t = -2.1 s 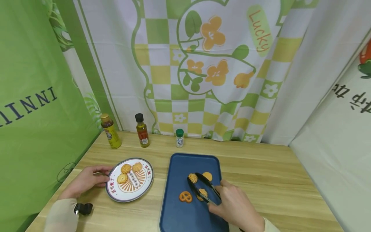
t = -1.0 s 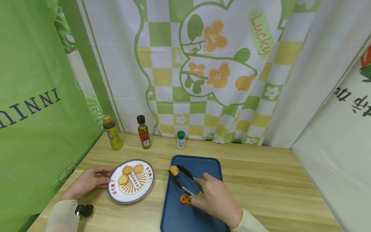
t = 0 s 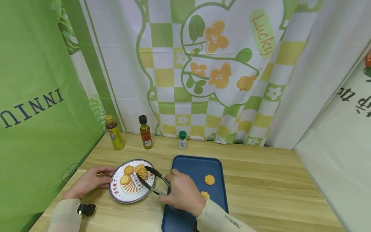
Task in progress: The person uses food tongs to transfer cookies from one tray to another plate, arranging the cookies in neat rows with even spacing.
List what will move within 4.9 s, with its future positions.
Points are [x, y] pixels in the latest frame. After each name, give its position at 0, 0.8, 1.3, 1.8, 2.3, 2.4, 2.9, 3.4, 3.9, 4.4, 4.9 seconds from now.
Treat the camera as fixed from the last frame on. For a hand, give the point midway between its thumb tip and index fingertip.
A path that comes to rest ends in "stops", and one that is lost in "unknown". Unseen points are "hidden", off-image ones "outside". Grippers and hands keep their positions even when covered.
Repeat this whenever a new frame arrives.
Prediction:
black and silver food tongs: [158, 182] [150, 187] [152, 187] [162, 185] [189, 186] [195, 187] [216, 190] [226, 195] [225, 195] [226, 194] [219, 189]
golden swirl cookie: [142, 173] [135, 179] stops
flat scalloped round cookie: [209, 180] [209, 180] [209, 180] [209, 180] [209, 180] [209, 180] [209, 180] [209, 180] [209, 179] [210, 178] [203, 174]
right hand: [166, 187] [157, 191] [159, 192] [170, 190] [196, 191] [201, 192] [221, 196] [230, 199] [229, 199] [229, 197] [222, 194]

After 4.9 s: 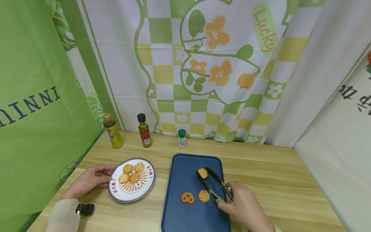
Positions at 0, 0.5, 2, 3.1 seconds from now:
black and silver food tongs: [219, 188] [198, 185] [160, 181] [184, 190]
flat scalloped round cookie: [202, 173] [182, 171] [146, 175] [145, 175]
right hand: [222, 192] [203, 189] [168, 184] [190, 193]

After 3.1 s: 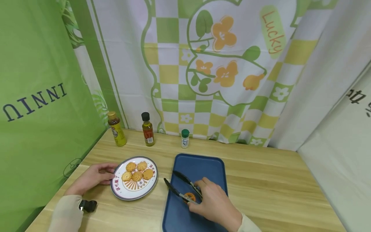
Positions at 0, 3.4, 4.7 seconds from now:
black and silver food tongs: [187, 190] [207, 217] [187, 205]
pretzel-shaped cookie: [190, 197] [187, 197] [168, 189]
right hand: [192, 193] [212, 219] [190, 209]

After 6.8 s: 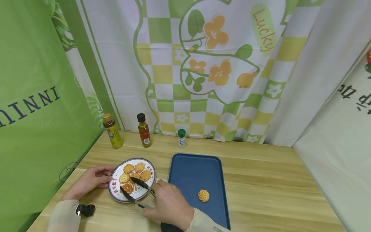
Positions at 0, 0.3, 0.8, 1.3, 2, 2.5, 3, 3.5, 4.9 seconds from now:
black and silver food tongs: [143, 197] [153, 190] [172, 188] [199, 190] [214, 202] [219, 212] [222, 215] [222, 215] [181, 198]
golden swirl cookie: [203, 195] [203, 195] [203, 195] [203, 195] [203, 195] [203, 195] [203, 195] [203, 194] [162, 180]
right hand: [152, 199] [161, 193] [178, 192] [203, 193] [219, 205] [224, 216] [229, 222] [227, 221] [185, 201]

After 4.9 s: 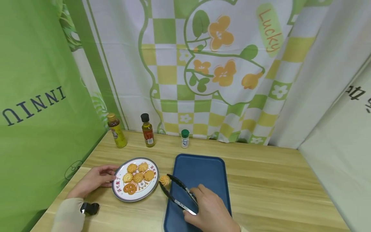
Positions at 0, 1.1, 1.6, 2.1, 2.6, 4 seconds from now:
black and silver food tongs: [184, 198] [161, 200] [161, 200] [168, 199] [194, 184] hidden
golden swirl cookie: [165, 180] [142, 186] stops
right hand: [188, 202] [167, 203] [167, 203] [174, 202] [199, 189] unknown

